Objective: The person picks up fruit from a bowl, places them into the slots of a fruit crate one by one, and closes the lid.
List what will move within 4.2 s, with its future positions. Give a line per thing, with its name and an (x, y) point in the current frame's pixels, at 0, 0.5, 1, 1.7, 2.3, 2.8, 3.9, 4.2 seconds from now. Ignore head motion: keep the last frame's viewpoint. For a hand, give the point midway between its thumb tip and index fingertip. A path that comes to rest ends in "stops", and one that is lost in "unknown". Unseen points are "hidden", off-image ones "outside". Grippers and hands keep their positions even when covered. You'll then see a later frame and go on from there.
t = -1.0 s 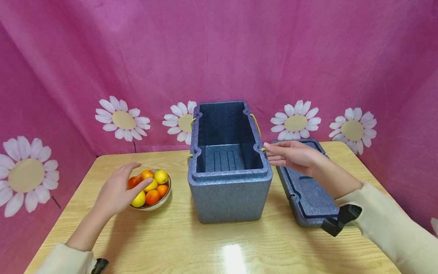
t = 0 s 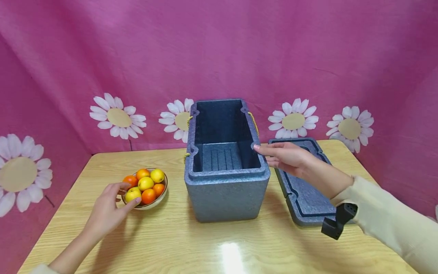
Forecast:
yellow lemon: (133, 196) (133, 197) (132, 193) (143, 173) (157, 153) (164, 142) (197, 117) (211, 107)
left hand: (142, 191) (143, 192) (141, 188) (152, 169) (167, 151) (174, 141) (202, 115) (215, 105)

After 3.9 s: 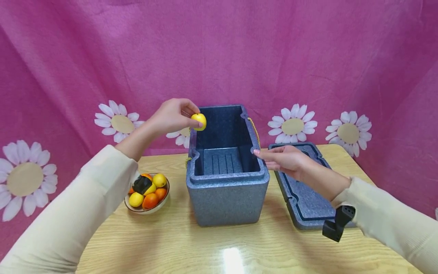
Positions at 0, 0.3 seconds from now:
yellow lemon: (198, 122) (212, 112)
left hand: (203, 120) (216, 111)

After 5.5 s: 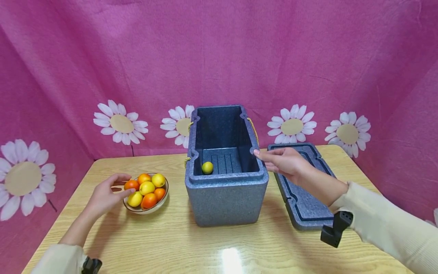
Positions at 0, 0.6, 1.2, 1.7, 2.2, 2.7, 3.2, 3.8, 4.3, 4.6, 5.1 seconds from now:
orange tangerine: (132, 186) (131, 186) (130, 185) (132, 182) (138, 177) (147, 173) (153, 168) (162, 163) (166, 159) (168, 154) (172, 144)
left hand: (141, 181) (143, 183) (141, 182) (144, 180) (148, 174) (157, 170) (163, 165) (171, 161) (174, 158) (176, 153) (179, 143)

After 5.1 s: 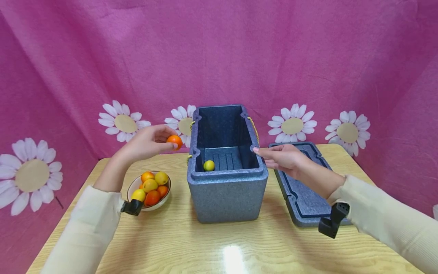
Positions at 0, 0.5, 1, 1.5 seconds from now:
orange tangerine: (174, 142) (185, 129) (201, 119) (218, 109)
left hand: (182, 141) (191, 129) (206, 119) (223, 109)

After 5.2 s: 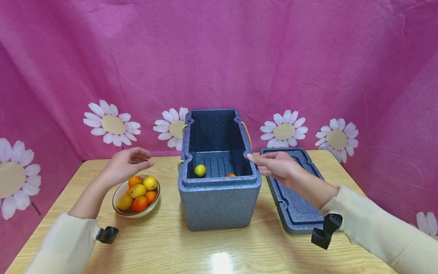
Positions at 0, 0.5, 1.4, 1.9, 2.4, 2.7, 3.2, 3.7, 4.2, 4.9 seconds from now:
yellow lemon: (125, 202) (125, 202) (125, 202) (123, 201) (119, 196) (120, 192) (128, 181) (145, 167) (156, 159) (167, 142)
left hand: (158, 159) (142, 179) (137, 197) (135, 196) (130, 192) (130, 187) (137, 176) (153, 165) (163, 157) (172, 141)

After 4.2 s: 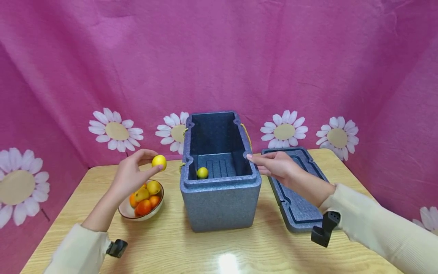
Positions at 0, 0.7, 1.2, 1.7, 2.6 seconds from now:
yellow lemon: (159, 162) (168, 145) (182, 137) (198, 120) (214, 101)
left hand: (165, 160) (173, 144) (186, 134) (201, 118) (216, 100)

